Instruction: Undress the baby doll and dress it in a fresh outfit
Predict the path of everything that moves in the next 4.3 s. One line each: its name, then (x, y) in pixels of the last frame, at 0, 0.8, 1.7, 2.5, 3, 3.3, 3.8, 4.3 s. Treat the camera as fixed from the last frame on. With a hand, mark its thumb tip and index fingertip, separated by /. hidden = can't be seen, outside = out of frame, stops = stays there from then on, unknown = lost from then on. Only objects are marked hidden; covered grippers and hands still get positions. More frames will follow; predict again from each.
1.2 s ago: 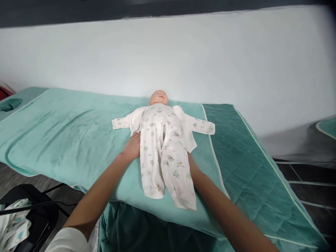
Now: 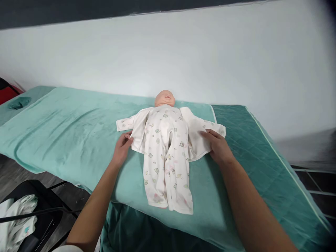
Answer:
white patterned baby shirt: (192, 130) (178, 126) (168, 128) stops
left hand: (133, 137)/(131, 140) (140, 125)/(142, 124) (166, 104)/(166, 106) (170, 103)/(167, 105) (169, 106)/(168, 105) (165, 107)/(170, 107) (164, 108)/(167, 110) (170, 115)/(169, 115)
right hand: (198, 132)/(199, 135) (184, 114)/(185, 120) (173, 104)/(172, 108) (170, 106)/(169, 106) (168, 108)/(170, 108) (170, 109)/(170, 112) (171, 118)/(170, 115) (173, 115)/(173, 118)

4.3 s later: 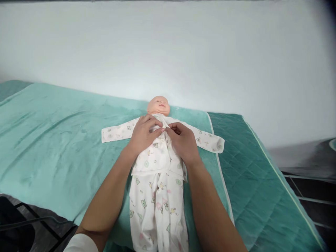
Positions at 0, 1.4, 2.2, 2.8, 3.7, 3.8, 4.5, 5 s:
white patterned baby shirt: (159, 148) (159, 147) (160, 152) (162, 153) (165, 156) (165, 156) (167, 152) (173, 151)
left hand: (163, 129)/(163, 128) (158, 124)/(166, 117) (161, 133)/(163, 135) (167, 144)/(163, 146) (168, 142)/(167, 137) (169, 142)/(168, 137) (161, 145)/(168, 139) (165, 142)/(168, 141)
right hand: (167, 128)/(167, 131) (167, 128)/(164, 120) (170, 148)/(170, 147) (169, 147)/(171, 151) (167, 148)/(167, 143) (164, 149)/(166, 144) (232, 146)/(226, 110) unknown

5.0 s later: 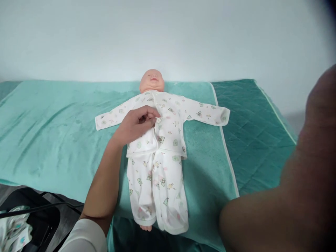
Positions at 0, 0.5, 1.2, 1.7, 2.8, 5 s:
white patterned baby shirt: (159, 125) (156, 124) (145, 133) (151, 126) (145, 124) (145, 124)
white patterned baby pants: (156, 187) (156, 187) (156, 187) (156, 187) (154, 184) (154, 180)
left hand: (155, 120)/(159, 119) (158, 120)/(155, 124) (133, 154)/(131, 161) (105, 128)/(103, 115) (137, 228)/(141, 233) (15, 221)/(1, 232)

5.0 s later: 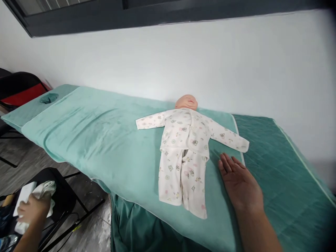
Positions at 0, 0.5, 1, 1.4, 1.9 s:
white garment with teal prints: (41, 200) (89, 187) (193, 159) (272, 171) (280, 190)
right hand: (234, 164)/(233, 159) (235, 165)/(238, 163) (229, 172)/(202, 139) (277, 182)/(281, 165) (302, 202)/(296, 191)

